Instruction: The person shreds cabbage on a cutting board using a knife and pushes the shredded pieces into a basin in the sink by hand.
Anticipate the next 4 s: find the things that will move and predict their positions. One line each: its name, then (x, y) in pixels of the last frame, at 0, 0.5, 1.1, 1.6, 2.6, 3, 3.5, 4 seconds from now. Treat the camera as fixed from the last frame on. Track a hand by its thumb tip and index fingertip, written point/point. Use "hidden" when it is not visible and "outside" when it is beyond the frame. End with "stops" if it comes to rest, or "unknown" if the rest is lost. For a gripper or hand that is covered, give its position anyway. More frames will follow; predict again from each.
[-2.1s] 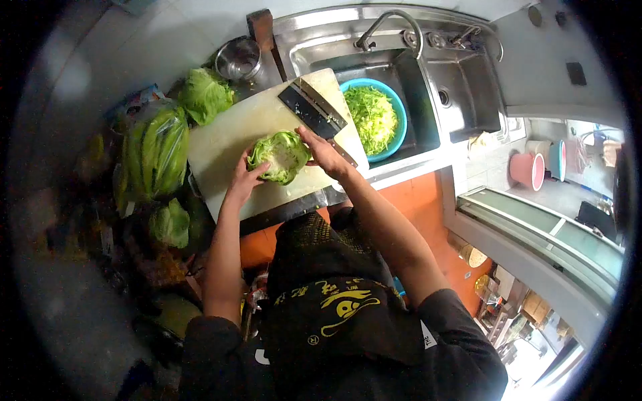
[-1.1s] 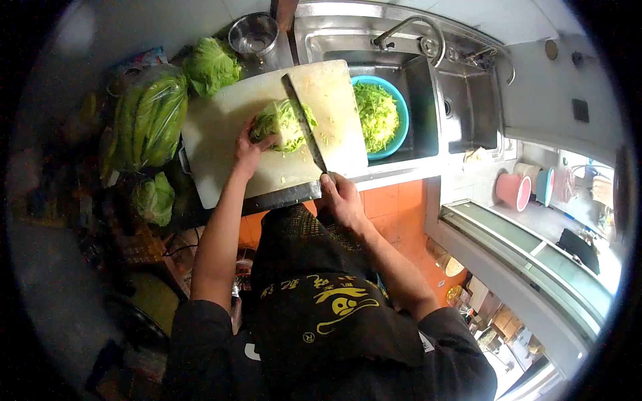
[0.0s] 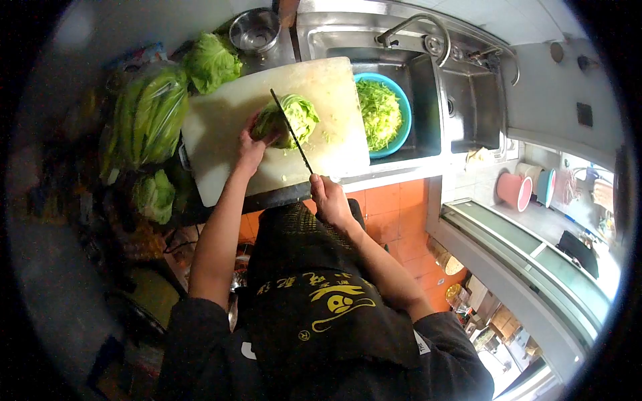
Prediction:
cleaver with dark blade: (292, 133) (291, 128) (293, 130) (306, 151) (281, 161) (284, 158) (282, 177) (280, 166)
green cabbage: (286, 121) (288, 122) (330, 113) stops
cabbage half: hidden hidden (265, 141) (259, 144) (256, 142) (248, 141) (255, 136) (256, 136)
left hand: (277, 132)/(263, 111) (272, 138)/(259, 116) (252, 134)/(243, 130) (252, 136)/(242, 138) (245, 131)/(240, 135) (238, 132)/(243, 134) (242, 134)/(234, 129) (241, 134)/(238, 134)
right hand: (313, 175)/(315, 189) (310, 168)/(313, 187) (310, 162)/(313, 183) (331, 188)/(317, 207) (305, 193)/(299, 217) (311, 194)/(305, 214) (313, 213)/(322, 218) (306, 198)/(315, 207)

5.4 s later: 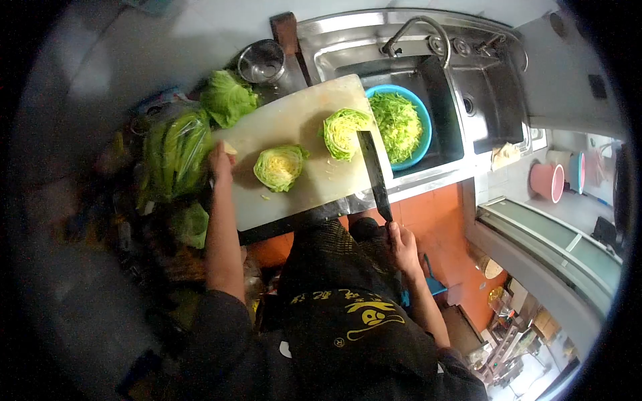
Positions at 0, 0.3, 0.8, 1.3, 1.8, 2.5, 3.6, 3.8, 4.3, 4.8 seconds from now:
cleaver with dark blade: (375, 175) (384, 173) (386, 166) (393, 160) (362, 175) (337, 174) (332, 172) (325, 165) (323, 161) (315, 184)
green cabbage: (345, 133) (345, 133) (345, 133) (345, 133) (310, 143) (306, 140) (304, 139) (304, 140) (298, 141) (294, 143)
cabbage half: (280, 167) (278, 166) (243, 167) (248, 181) stops
left hand: (223, 141)/(232, 150) (278, 180)/(249, 181) (251, 176)/(224, 159) (334, 161)/(307, 155) (300, 147)/(296, 144) (294, 145)/(295, 142) (290, 144)/(295, 142) (291, 144)/(295, 142) (285, 146)/(286, 146) (276, 147)/(274, 151)
right hand: (393, 222)/(387, 239) (395, 220)/(386, 233) (400, 214)/(393, 230) (408, 205)/(401, 225) (392, 205)/(383, 230) (365, 207)/(357, 229) (358, 206)/(350, 229) (351, 198)/(348, 220) (349, 197)/(342, 211) (347, 219)/(357, 222)

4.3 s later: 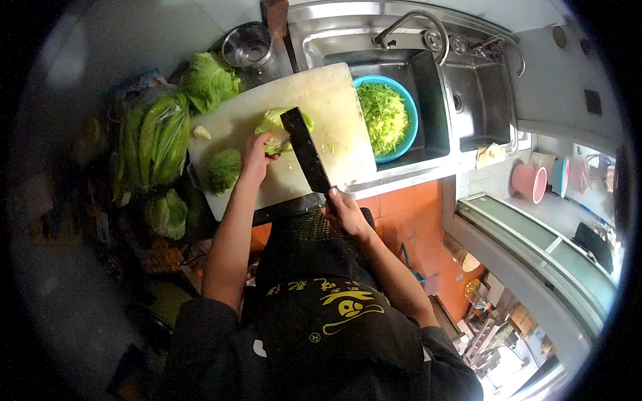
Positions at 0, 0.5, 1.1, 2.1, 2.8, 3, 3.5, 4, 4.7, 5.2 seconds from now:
cleaver with dark blade: (306, 151) (297, 175) (296, 160) (343, 164) (335, 164) (338, 162) (349, 162) (351, 160) (350, 156) (324, 156)
green cabbage: (281, 129) (276, 132) (277, 130) (262, 136) (262, 136) (262, 136) (262, 136) (264, 128) (316, 139) (317, 142)
pale cabbage core wedge: hidden hidden hidden hidden hidden (266, 163) (204, 145) stops
left hand: (267, 134)/(268, 133) (257, 135)/(255, 139) (263, 142)/(262, 140) (295, 174)/(292, 157) (287, 174)/(285, 165) (262, 172)/(259, 165) (209, 148)/(196, 142) (263, 128)/(257, 133) (317, 160)/(312, 135) (304, 156)/(294, 135)
right hand: (332, 190)/(324, 204) (330, 213)/(339, 216) (324, 190)/(333, 198) (361, 211)/(357, 214) (356, 207)/(355, 221) (356, 207)/(352, 214) (364, 206)/(364, 224) (365, 207)/(359, 209) (364, 202)/(362, 219) (342, 200)/(340, 210)

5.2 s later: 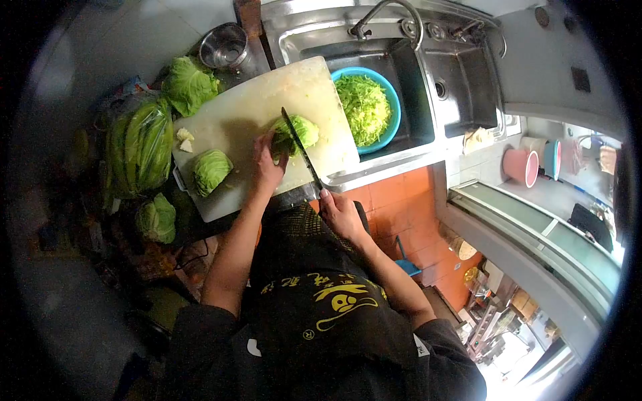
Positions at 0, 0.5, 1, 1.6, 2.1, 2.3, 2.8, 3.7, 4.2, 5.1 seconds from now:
cleaver with dark blade: (303, 149) (293, 135) (324, 142) (350, 146) (352, 141) (359, 140) (366, 135) (348, 137) (329, 126) (345, 140)
green cabbage: (295, 135) (295, 135) (291, 136) (314, 131) (317, 130) (322, 130) (313, 113) (315, 114) (314, 118) (317, 126)
left hand: (284, 151)/(272, 131) (283, 152)/(271, 131) (262, 143)/(281, 106) (311, 155)/(303, 111) (314, 152)/(310, 104) (313, 149)/(316, 103) (313, 123)/(307, 101) (311, 124)/(304, 95) (307, 116)/(308, 100) (313, 137)/(318, 122)
right hand: (323, 192)/(323, 203) (309, 169)/(312, 190) (341, 191)/(335, 204) (364, 185)/(354, 205) (367, 178)/(360, 196) (374, 178)/(365, 195) (379, 174)/(371, 193) (363, 177)/(358, 192) (344, 161)/(341, 177) (360, 176)/(354, 191)

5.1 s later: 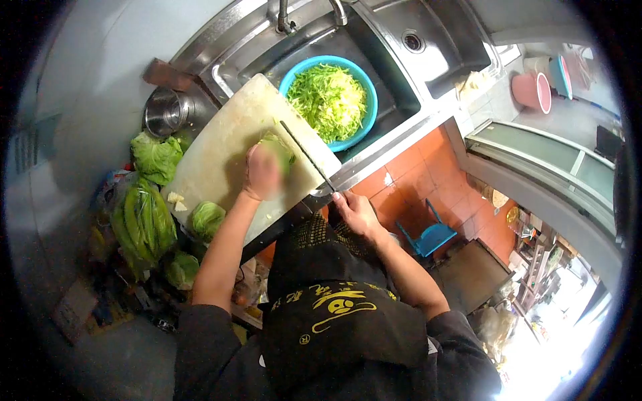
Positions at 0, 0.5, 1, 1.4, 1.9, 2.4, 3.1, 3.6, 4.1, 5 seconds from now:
cleaver with dark blade: (309, 157) (302, 168) (290, 155) (297, 164) (293, 160) (285, 145) (283, 142) (284, 155) (290, 169) (314, 112)
pile of shredded cabbage: hidden hidden hidden (292, 128) (292, 128) (292, 128) (292, 128) (292, 128) (292, 128) (331, 107)
right hand: (334, 193)/(338, 206) (333, 199)/(339, 208) (321, 186)/(330, 195) (328, 195)/(337, 205) (327, 195)/(336, 204) (314, 176)/(320, 187) (313, 173)/(319, 187) (313, 184)/(322, 196) (324, 200)/(329, 206) (337, 145)/(342, 165)

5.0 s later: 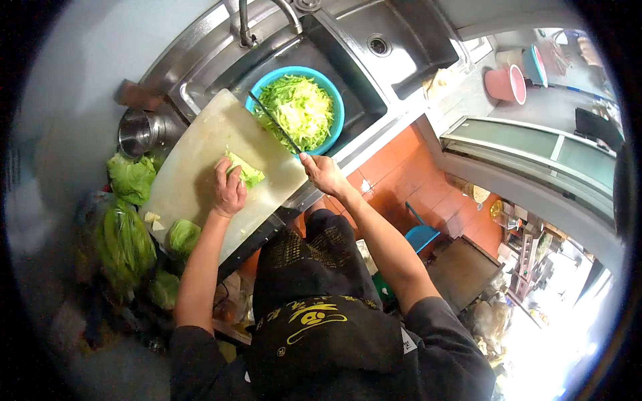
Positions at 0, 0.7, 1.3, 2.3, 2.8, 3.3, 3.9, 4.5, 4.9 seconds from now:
cleaver with dark blade: (277, 123) (255, 187) (248, 175) (244, 164) (250, 184) (244, 164) (253, 182) (251, 186) (238, 166)
left hand: (240, 178)/(238, 165) (240, 183)/(235, 170) (242, 179)/(236, 167) (240, 178)/(236, 167) (245, 178)/(234, 165) (239, 177)/(234, 170) (233, 189)/(230, 175) (232, 189)/(230, 173) (235, 189)/(233, 178)
right hand: (301, 154)/(309, 174) (292, 218)/(301, 222) (278, 202)/(290, 211) (274, 191)/(284, 202) (283, 213)/(292, 219) (275, 191)/(286, 205) (291, 212)/(299, 222) (286, 213)/(297, 225) (267, 195)/(280, 205)

